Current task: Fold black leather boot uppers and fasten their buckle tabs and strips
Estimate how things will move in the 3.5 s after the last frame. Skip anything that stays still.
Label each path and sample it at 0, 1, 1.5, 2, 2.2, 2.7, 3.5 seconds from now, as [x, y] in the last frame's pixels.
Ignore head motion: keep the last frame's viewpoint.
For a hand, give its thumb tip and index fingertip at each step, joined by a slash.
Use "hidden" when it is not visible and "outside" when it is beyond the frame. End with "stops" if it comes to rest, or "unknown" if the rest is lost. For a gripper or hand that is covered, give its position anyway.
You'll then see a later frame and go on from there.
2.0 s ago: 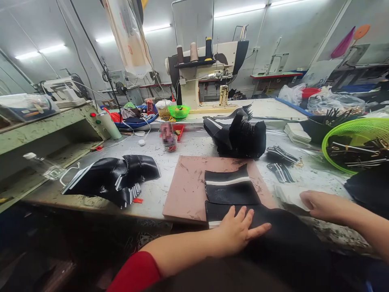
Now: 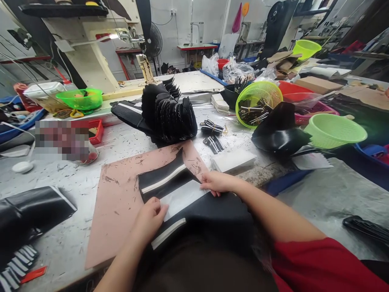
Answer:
white reinforcement strip: [184, 197] [182, 200] [180, 207] [180, 211] [176, 214] [191, 199] [201, 193]
left hand: [168, 203]/[156, 217] [170, 213]/[185, 203] [158, 232]/[167, 220] [158, 237]/[160, 226] [158, 236]/[163, 223] [178, 215]/[177, 214] [198, 203]/[201, 190]
right hand: [201, 189]/[206, 189] [203, 194]/[185, 202] [187, 197]/[177, 206] [170, 216]/[164, 213] [175, 221]/[178, 217] [224, 186]/[231, 187] [257, 207]/[270, 213]

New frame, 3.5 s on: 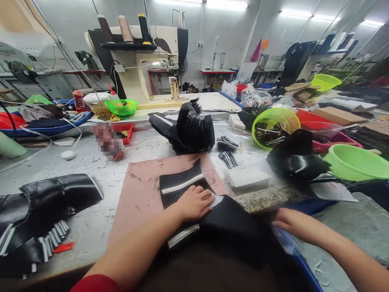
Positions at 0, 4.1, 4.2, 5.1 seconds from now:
black leather boot upper with white tape: [211, 215] [200, 228] [199, 228] [185, 247]
left hand: [212, 208]/[215, 197] [180, 245]/[183, 227] [180, 243]/[181, 226] [162, 231]/[160, 231]
right hand: [271, 223]/[285, 232] [211, 210]/[218, 216] [199, 209]/[202, 212] [167, 226]/[165, 230]

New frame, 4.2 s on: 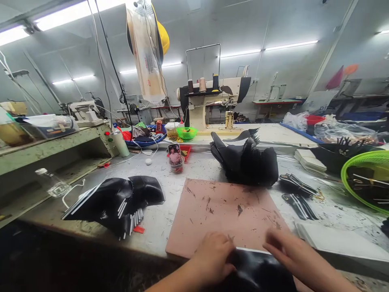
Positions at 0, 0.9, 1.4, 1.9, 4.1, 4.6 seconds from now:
black leather boot upper with white tape: [258, 272] [243, 279] [244, 280] [246, 280] hidden [260, 273]
left hand: [237, 274]/[238, 255] [225, 245]/[220, 247] [226, 246]/[223, 249] [229, 244]/[224, 246] unknown
right hand: [265, 245]/[267, 251] [227, 244]/[225, 247] [227, 243]/[226, 248] [230, 241]/[231, 246] outside [290, 191]/[296, 194]

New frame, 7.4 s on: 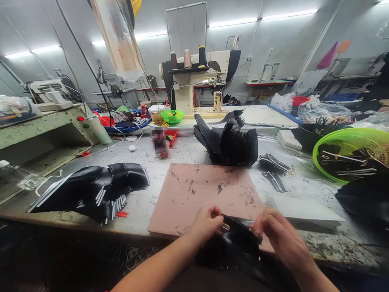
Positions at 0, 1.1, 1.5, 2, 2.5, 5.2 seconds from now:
black leather boot upper with white tape: [232, 251] [240, 244] [240, 244] [241, 246] [239, 245] [282, 211]
black tab with gold buckle: [226, 225] [235, 216] [236, 217] [236, 217] [237, 217] hidden
left hand: [226, 219]/[223, 218] [232, 214]/[236, 215] [234, 214]/[237, 216] [231, 215]/[236, 217] [233, 220]/[236, 219] [246, 210]/[245, 192]
right hand: [268, 216]/[262, 225] [267, 235]/[256, 226] [266, 233]/[256, 228] [262, 229]/[249, 217] [260, 232]/[245, 217] [336, 189]/[327, 193]

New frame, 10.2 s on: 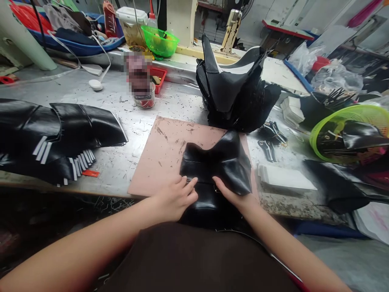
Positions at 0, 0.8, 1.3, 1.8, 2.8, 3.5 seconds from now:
black leather boot upper with white tape: [210, 211] [219, 213] [220, 211] [220, 212] [223, 208] [227, 208]
left hand: [185, 200]/[193, 192] [198, 203]/[202, 197] [197, 194]/[203, 193] [199, 193]/[206, 193] [215, 189]/[226, 181] [217, 188]/[231, 179]

